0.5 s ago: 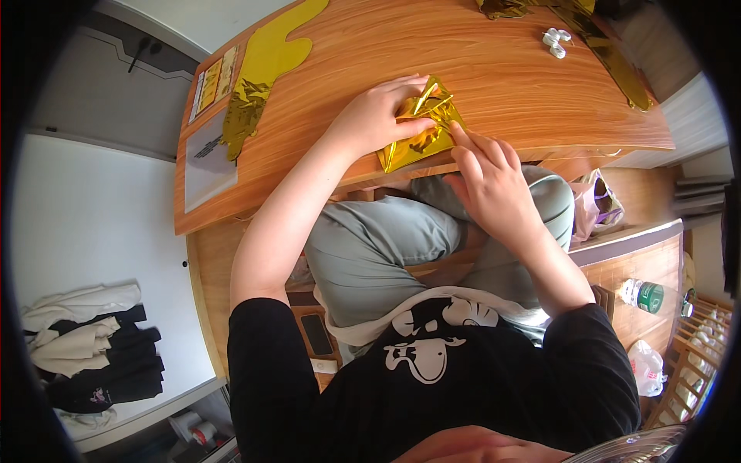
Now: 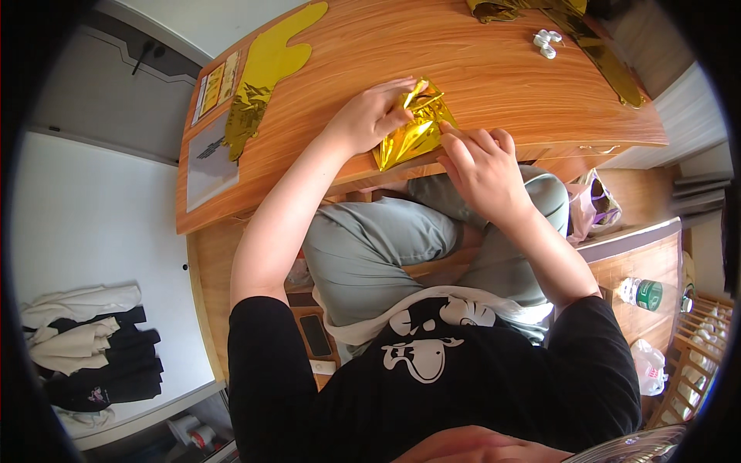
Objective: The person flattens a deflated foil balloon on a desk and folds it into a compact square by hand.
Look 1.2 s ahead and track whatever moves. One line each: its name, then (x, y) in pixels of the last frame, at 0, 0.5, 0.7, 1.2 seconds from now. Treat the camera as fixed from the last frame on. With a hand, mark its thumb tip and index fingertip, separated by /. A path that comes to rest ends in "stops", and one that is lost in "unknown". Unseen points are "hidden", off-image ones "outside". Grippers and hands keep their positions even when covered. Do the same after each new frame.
folded gold foil balloon: (416, 127) (416, 129) (416, 126) (433, 143)
left hand: (419, 117)/(421, 85) (421, 117)/(426, 89) (425, 128)/(426, 88) (281, 53)/(315, 42)
right hand: (445, 163)/(446, 138) (428, 166)/(425, 116) (426, 165)/(424, 116) (469, 162)/(457, 138)

